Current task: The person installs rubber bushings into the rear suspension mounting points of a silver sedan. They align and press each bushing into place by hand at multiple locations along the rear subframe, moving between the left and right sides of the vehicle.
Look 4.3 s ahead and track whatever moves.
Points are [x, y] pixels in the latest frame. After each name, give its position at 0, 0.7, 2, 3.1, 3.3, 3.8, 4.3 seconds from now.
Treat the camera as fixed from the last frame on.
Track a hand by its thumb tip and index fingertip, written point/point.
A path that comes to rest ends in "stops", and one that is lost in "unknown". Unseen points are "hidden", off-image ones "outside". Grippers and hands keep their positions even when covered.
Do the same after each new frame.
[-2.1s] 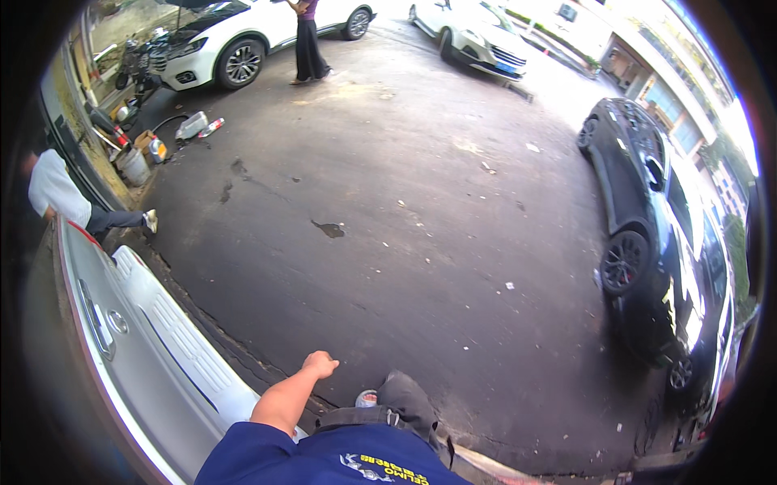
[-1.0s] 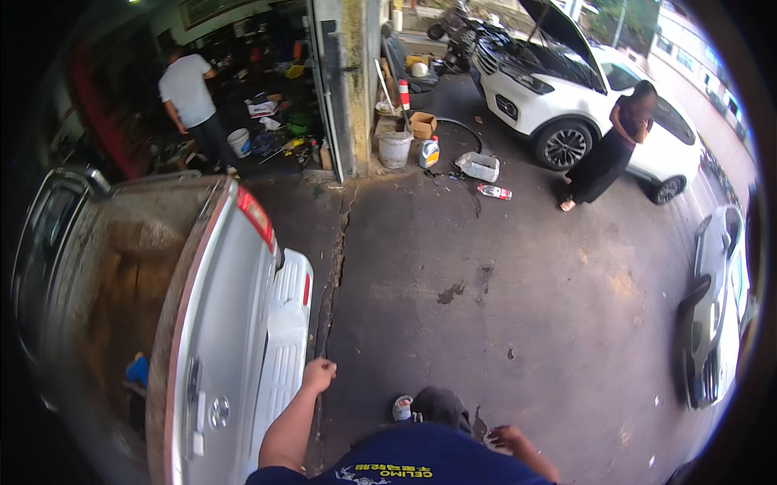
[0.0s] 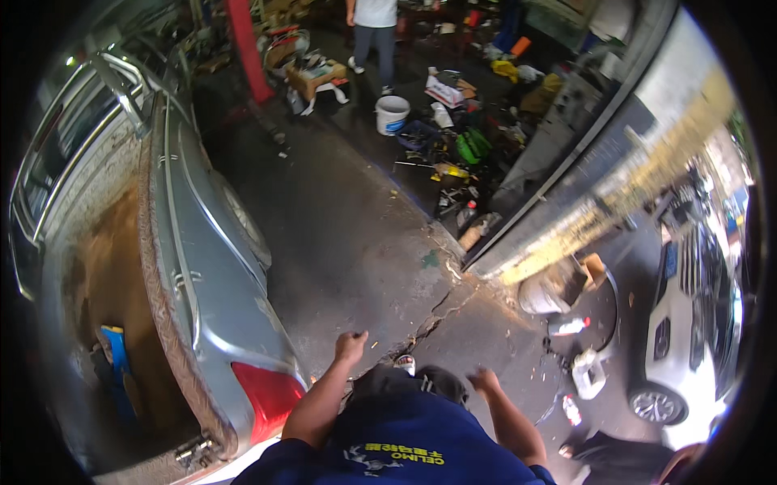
round lift pad with threaded stem: [279, 138] [279, 138] [279, 138] [224, 178] [224, 179] [224, 169] [226, 168]
left hand: [370, 334]/[364, 341] [281, 176]/[279, 184] [260, 114]/[259, 119] [227, 159]/[214, 162] [227, 160]/[215, 162] [219, 137]/[208, 148] [216, 136]/[209, 149]
right hand: [463, 382]/[464, 372] [349, 105]/[348, 107] [273, 91]/[280, 92] [236, 139]/[235, 141] [235, 140]/[235, 143] [216, 142]/[221, 145] [218, 139]/[218, 141]

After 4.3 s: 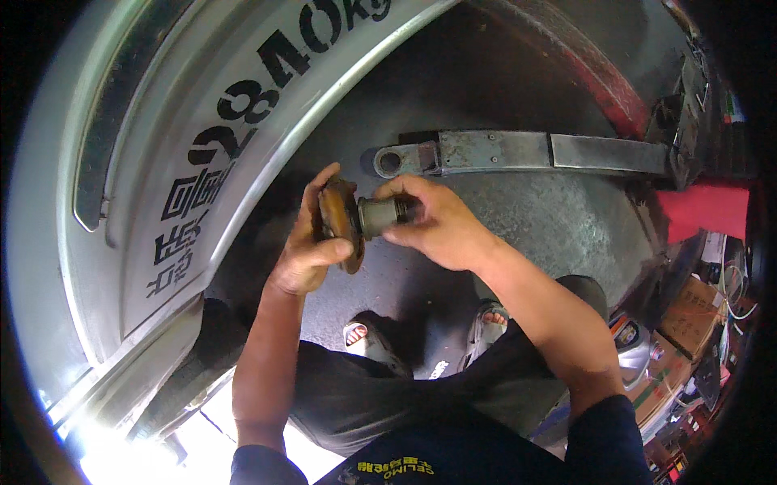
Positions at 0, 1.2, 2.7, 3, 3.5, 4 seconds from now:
left hand: [349, 251]/[336, 167] [329, 240]/[340, 164] [311, 228]/[336, 174] [318, 234]/[347, 174] stops
right hand: [380, 223]/[381, 211] [385, 200]/[391, 194] [389, 238]/[395, 210] [390, 247]/[389, 218] [384, 235]/[389, 211] [397, 208]/[396, 208]

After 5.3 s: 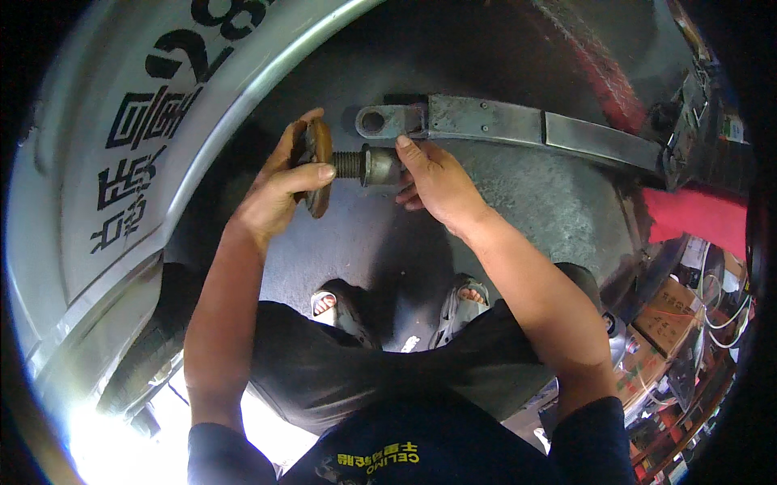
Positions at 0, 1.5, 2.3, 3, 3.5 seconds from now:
round lift pad with threaded stem: [330, 166] [363, 111] [317, 231] [230, 184] [228, 132]
grey telescopic lift arm: [524, 125] [525, 127] [477, 205] [406, 167] [420, 126]
left hand: [330, 171]/[318, 117] [398, 135]/[398, 89] [340, 267]/[354, 244] [243, 211]/[250, 192] [241, 156]/[247, 133]
right hand: [397, 141]/[397, 163] [387, 336]/[397, 291] [357, 314]/[373, 281] [418, 265]/[425, 249] [453, 265]/[458, 255]

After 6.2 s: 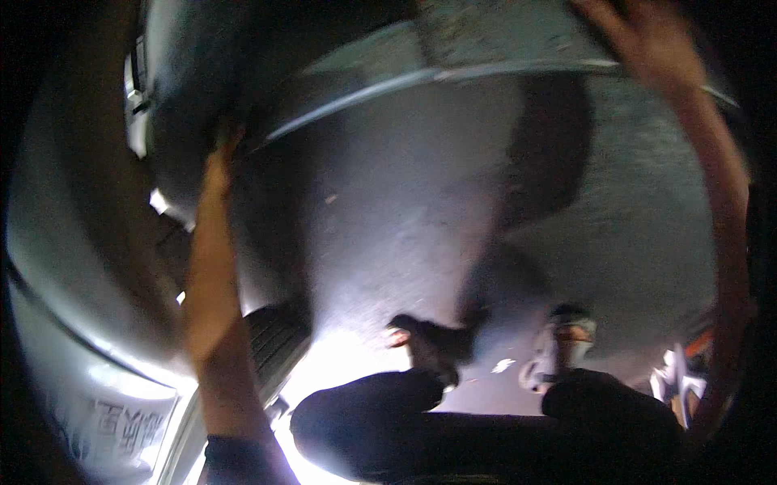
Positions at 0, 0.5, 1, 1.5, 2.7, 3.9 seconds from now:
grey telescopic lift arm: [474, 42] [654, 48] [658, 60] stops
left hand: [233, 124]/[229, 127] [282, 229]/[260, 215] [315, 357]/[303, 338] outside unknown
right hand: [579, 1]/outside [526, 14]/outside [570, 299]/[581, 239] outside/[585, 474] unknown

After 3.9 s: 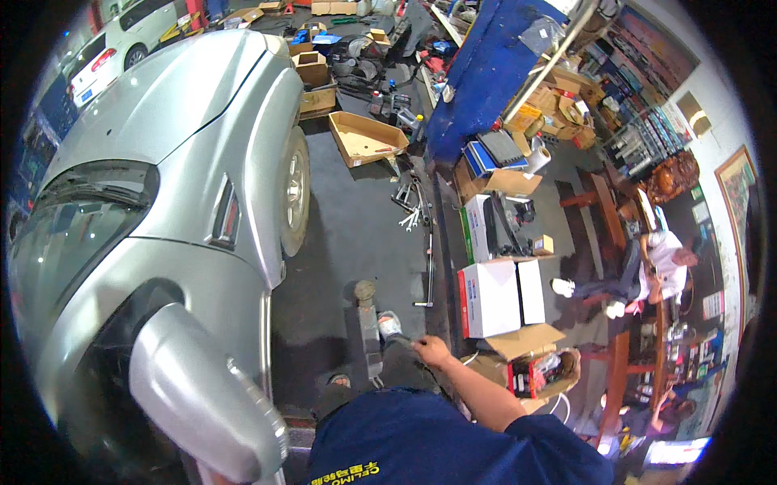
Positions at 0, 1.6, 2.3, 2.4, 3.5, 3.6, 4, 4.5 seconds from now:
round lift pad with threaded stem: [364, 290] [364, 290] [364, 290] [364, 290] [288, 291] [288, 297] [289, 341] [293, 359]
left hand: [208, 399]/[185, 391] [423, 340]/[422, 344] [450, 323]/[458, 322] [448, 321]/[456, 320] [320, 365]/[314, 370] [316, 361]/[309, 368] [302, 375]/[304, 369] [302, 396]/[310, 380]
right hand: [410, 344]/[417, 344] [400, 283]/[394, 274] [389, 288]/[384, 274] [378, 291]/[374, 276] [302, 313]/[279, 315] [299, 324]/[279, 323] [300, 366]/[287, 368] [305, 375]/[291, 379]

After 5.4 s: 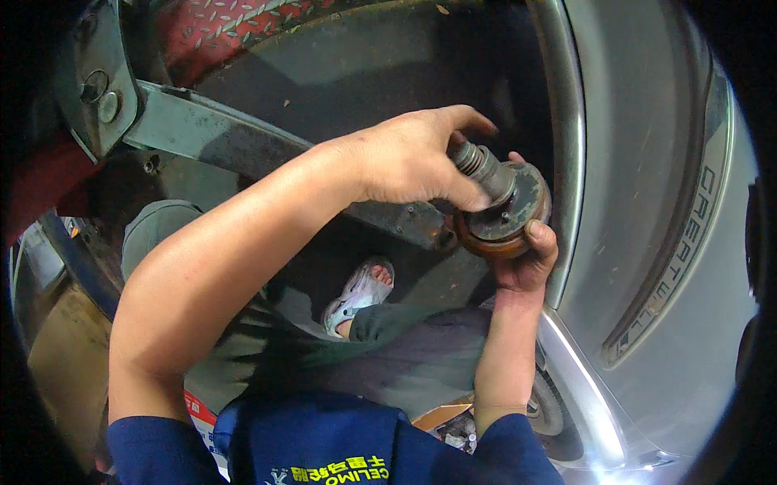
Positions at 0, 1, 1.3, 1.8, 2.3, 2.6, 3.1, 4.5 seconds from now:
round lift pad with threaded stem: [499, 204] [504, 202] [505, 201] [512, 201] [507, 194] [509, 191] [512, 191] [495, 225]
left hand: [505, 171]/[478, 156] [473, 129]/[440, 183] [469, 118]/[430, 191] [479, 103]/[457, 153] [480, 129]/[460, 137] [460, 85]/[442, 140] [479, 93]/[451, 135] [479, 62]/[431, 78]
right hand: [534, 229]/[512, 157] [531, 233]/[517, 153] [531, 231]/[515, 151] [536, 230]/[517, 148] [526, 224]/[511, 145] [527, 223]/[514, 145] [526, 220]/[515, 142] [479, 244]/[511, 193]

